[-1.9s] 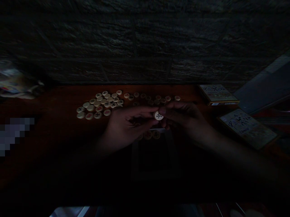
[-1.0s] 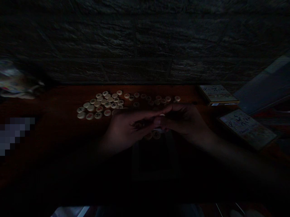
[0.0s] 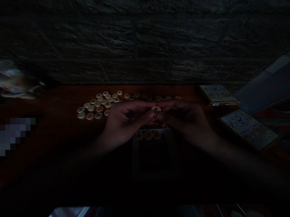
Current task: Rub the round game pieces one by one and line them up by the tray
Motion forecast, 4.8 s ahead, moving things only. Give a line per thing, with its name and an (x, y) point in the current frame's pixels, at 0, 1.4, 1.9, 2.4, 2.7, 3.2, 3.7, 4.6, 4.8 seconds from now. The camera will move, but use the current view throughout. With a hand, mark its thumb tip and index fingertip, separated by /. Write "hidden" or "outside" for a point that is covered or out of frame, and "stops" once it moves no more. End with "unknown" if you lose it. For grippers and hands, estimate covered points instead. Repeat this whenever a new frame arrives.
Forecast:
round wooden game piece with black character: (156, 110) (156, 112) (158, 114) (157, 114) stops
left hand: (158, 114)/(159, 105) (159, 117)/(156, 108) (159, 118)/(162, 114) (159, 121)/(161, 114) (160, 121)/(161, 112) (160, 121)/(160, 114) (159, 122)/(159, 115) (159, 123)/(160, 114) (160, 126)/(160, 114)
right hand: (156, 119)/(155, 107) (154, 125)/(153, 108) (157, 125)/(154, 108) stops

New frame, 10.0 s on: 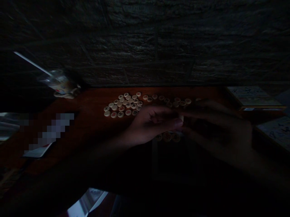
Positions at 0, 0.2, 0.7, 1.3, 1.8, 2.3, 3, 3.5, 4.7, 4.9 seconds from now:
left hand: (183, 124)/(186, 119) (183, 127)/(185, 118) (184, 125)/(190, 115) (179, 122)/(184, 113) (177, 120)/(181, 113) (179, 118)/(181, 113) (183, 123)/(183, 115) (182, 123)/(181, 115) (182, 119)/(183, 120) (181, 124)/(182, 118)
right hand: (181, 128)/(179, 113) (180, 128)/(179, 112) (180, 129)/(178, 114) (180, 130)/(179, 113) (180, 129)/(180, 115) (182, 126)/(181, 112) (182, 127)/(181, 114) (184, 124)/(177, 112) (183, 119)/(172, 112) (182, 123)/(173, 110)

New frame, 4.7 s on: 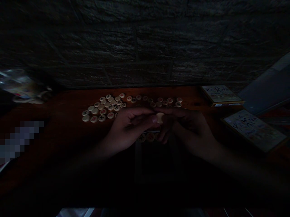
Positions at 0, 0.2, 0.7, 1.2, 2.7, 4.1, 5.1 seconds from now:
left hand: (161, 119)/(162, 119) (161, 124)/(162, 118) (160, 126)/(162, 114) (160, 128)/(164, 112) (159, 117)/(162, 114) (151, 113)/(155, 116) (142, 106)/(145, 108)
right hand: (161, 119)/(151, 113) (160, 122)/(151, 110) (158, 125)/(150, 117) (157, 123)/(152, 119) (158, 128)/(156, 113) (166, 138)/(158, 134) (175, 111)/(173, 114)

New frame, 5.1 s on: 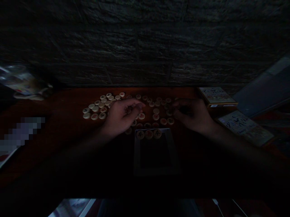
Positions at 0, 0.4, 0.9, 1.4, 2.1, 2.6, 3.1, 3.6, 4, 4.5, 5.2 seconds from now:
round wooden game piece with red character: (156, 117) (156, 117) (156, 117) (156, 117) (161, 113) (166, 110) (159, 118) (159, 121) (160, 121) (161, 121) (161, 124)
left hand: (142, 105)/(145, 107) (142, 106)/(146, 109) (140, 104)/(143, 106) (140, 108)/(142, 107) (144, 111)/(146, 111) (149, 111)/(151, 111) (158, 123)/(159, 115) (159, 126)/(161, 117) (160, 126)/(162, 118) (159, 126)/(165, 118) (160, 131)/(166, 121)
right hand: (173, 110)/(171, 113) (174, 108)/(173, 112) (177, 103)/(174, 106) (162, 117)/(155, 116) (158, 118)/(159, 118) (164, 111)/(160, 108) (161, 123)/(159, 115) (158, 124)/(157, 118) (158, 123)/(158, 124) (159, 126)/(159, 122) (159, 132)/(157, 125)

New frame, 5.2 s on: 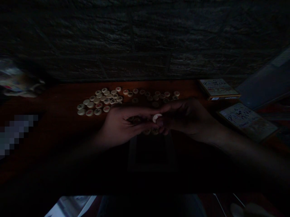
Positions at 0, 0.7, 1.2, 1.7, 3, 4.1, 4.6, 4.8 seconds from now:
round wooden game piece with red character: (157, 118) (158, 118) (158, 119) hidden (155, 117) (154, 114) (147, 107) (142, 103)
left hand: (157, 126)/(163, 115) (157, 125)/(163, 116) (158, 126)/(162, 117) (159, 129)/(163, 120) (157, 122)/(160, 116) (157, 120)/(158, 111) (151, 104)/(150, 103) (146, 100)/(147, 97)
right hand: (156, 127)/(154, 119) (155, 118)/(156, 122) (156, 121)/(158, 123) (156, 131)/(157, 122) (158, 124)/(148, 114) (157, 119)/(155, 114) (161, 106)/(160, 107) (163, 102)/(164, 105)

